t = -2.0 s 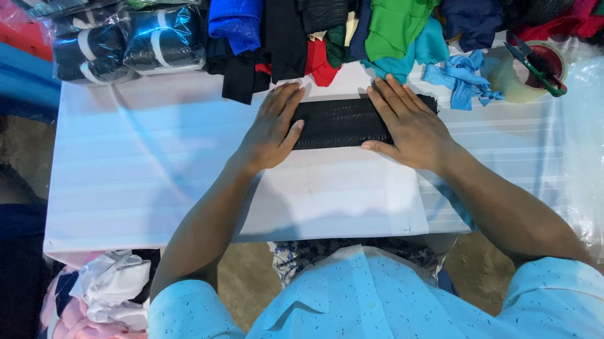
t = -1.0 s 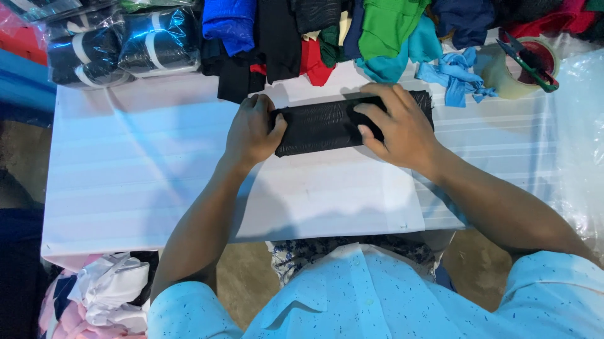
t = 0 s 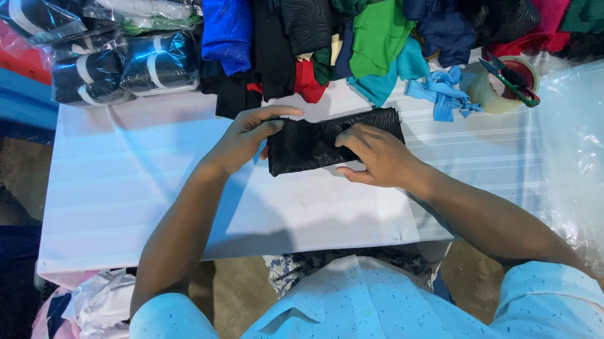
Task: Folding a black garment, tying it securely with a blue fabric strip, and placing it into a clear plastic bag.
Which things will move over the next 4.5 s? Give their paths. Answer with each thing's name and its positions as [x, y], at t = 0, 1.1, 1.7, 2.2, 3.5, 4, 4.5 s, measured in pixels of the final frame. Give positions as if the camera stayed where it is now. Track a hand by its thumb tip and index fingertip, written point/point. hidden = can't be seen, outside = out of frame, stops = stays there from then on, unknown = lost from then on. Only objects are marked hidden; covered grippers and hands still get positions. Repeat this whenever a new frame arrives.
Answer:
black patterned garment: [332, 141] [357, 126] [351, 127] [354, 127] [344, 137] stops
left hand: [276, 124]/[299, 113] [336, 149]/[333, 89] [329, 141]/[331, 93] [334, 143]/[338, 98] [330, 158]/[323, 103] [334, 140]/[321, 104] [334, 157]/[329, 107]
right hand: [337, 169]/[338, 144] [389, 120]/[369, 113] [378, 128]/[368, 105] [377, 118]/[379, 107] [356, 164]/[341, 120] [357, 143]/[356, 103] [361, 149]/[367, 121]

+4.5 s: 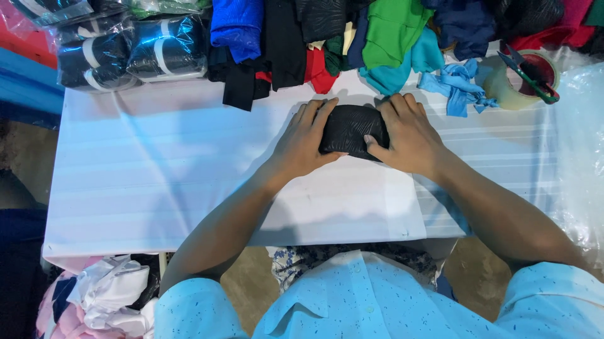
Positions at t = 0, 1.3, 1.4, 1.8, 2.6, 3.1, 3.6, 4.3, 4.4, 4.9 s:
black patterned garment: [354, 130] [359, 119] [360, 122] [359, 122] [360, 138] [363, 141] [365, 140] [357, 143] [358, 146] [367, 121]
left hand: [342, 149]/[339, 97] [342, 136]/[341, 107] [340, 134]/[340, 113] [348, 136]/[348, 100] [341, 131]/[345, 106] [356, 168]/[353, 104] [362, 163]/[344, 117] [333, 126]/[327, 116] [336, 126]/[330, 119] [342, 132]/[355, 118]
right hand: [369, 141]/[377, 112] [367, 143]/[378, 96] [365, 139]/[380, 106] [369, 139]/[376, 110] [372, 126]/[375, 114] [392, 109]/[376, 106] [402, 119]/[387, 114] [374, 128]/[380, 117] [370, 139]/[378, 122] [384, 135]/[379, 96]

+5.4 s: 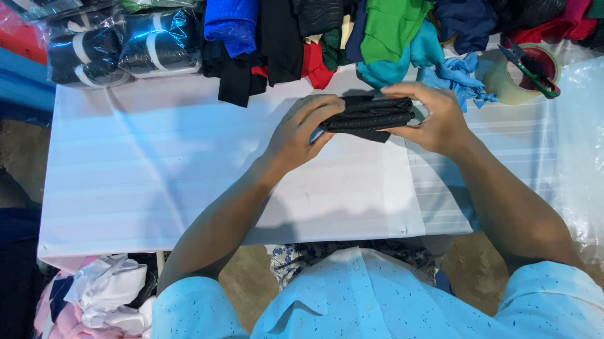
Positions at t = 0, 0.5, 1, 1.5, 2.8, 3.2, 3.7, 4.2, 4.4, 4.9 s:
black patterned garment: [366, 115] [355, 129] [357, 130] [359, 129] [357, 126] [361, 128] [352, 154] [339, 133] [349, 135] [367, 125]
left hand: [340, 126]/[349, 105] [350, 163]/[350, 111] [346, 154]/[347, 102] [350, 156]/[364, 124] [337, 137]/[343, 107] [344, 147]/[347, 113] [356, 189]/[367, 131] [326, 127]/[326, 123] [337, 121]/[341, 119] [343, 120]/[359, 100]
right hand: [382, 126]/[383, 89] [367, 141]/[360, 133] [373, 126]/[358, 111] [385, 120]/[384, 87] [383, 134]/[375, 102] [392, 132]/[387, 115] [364, 151]/[357, 165] [355, 165]/[363, 112] [344, 157]/[354, 112] [382, 123]/[380, 106]

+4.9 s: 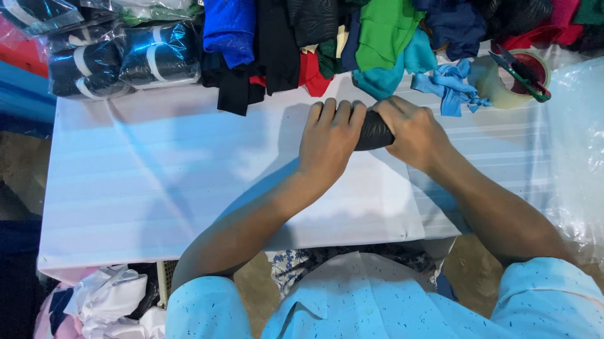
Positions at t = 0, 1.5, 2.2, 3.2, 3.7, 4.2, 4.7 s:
black patterned garment: [363, 131] [342, 113] [329, 92] [367, 135] [370, 146] [352, 122] [319, 88]
light blue fabric strip: [450, 86] [450, 86] [376, 136] [355, 92] [361, 89] [395, 54] [391, 72]
left hand: [340, 127]/[355, 108] [327, 129]/[321, 104] [330, 117]/[318, 96] [346, 137]/[348, 111] [355, 154]/[353, 135] [348, 137]/[340, 105] [325, 111]/[308, 94]
right hand: [378, 129]/[376, 113] [411, 91]/[392, 80] [373, 125]/[374, 121] [360, 90]/[351, 77] [369, 78]/[354, 74] [408, 47]/[395, 34] [465, 27]/[471, 16]

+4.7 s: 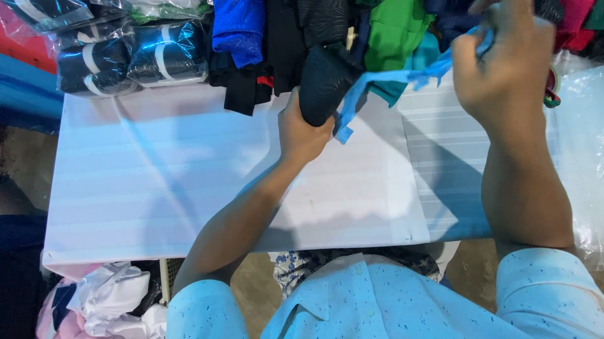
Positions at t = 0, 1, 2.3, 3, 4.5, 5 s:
black patterned garment: [327, 89] [366, 140] [333, 97] [324, 90] [377, 123] [357, 146]
light blue fabric strip: [401, 76] [345, 119] [334, 141] [335, 112] [365, 116] [362, 120]
left hand: [333, 113]/[315, 96] [345, 143]/[347, 128] [342, 119]/[334, 111] [335, 118]/[328, 103] [332, 143]/[362, 107] [358, 134]/[351, 98]
right hand: [478, 32]/[484, 21] [370, 98]/[343, 73] [345, 145]/[329, 115] [352, 93]/[362, 113] [363, 92]/[398, 98] [355, 113]/[383, 125]

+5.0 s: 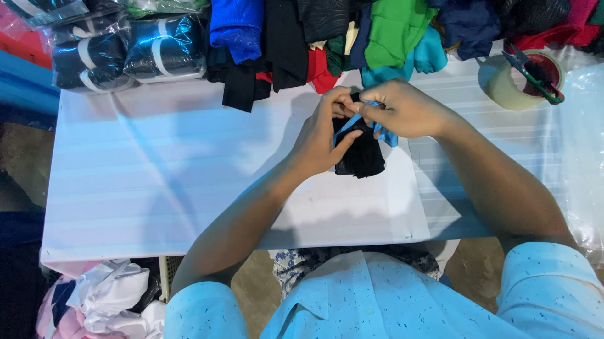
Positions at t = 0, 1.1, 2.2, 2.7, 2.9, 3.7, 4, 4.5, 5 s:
black patterned garment: [358, 143] [353, 143] [356, 141] [343, 137] stops
light blue fabric strip: [363, 117] [366, 125] [360, 107] [345, 101] [342, 98] [343, 101] [344, 95] [338, 101] [336, 106]
left hand: [359, 131]/[352, 94] [353, 119]/[361, 126] [356, 123]/[357, 126] [345, 109]/[339, 114] [347, 109]/[337, 113] [338, 104]/[332, 113] [336, 104]/[328, 110] [319, 105]/[316, 100] [315, 100]/[303, 90]
right hand: [356, 109]/[384, 121] [359, 112]/[365, 131] [374, 107]/[379, 105] [360, 103]/[346, 82] [351, 117]/[343, 78] [348, 117]/[342, 101] [348, 115]/[342, 108] [349, 115]/[346, 112] [353, 116]/[348, 112]

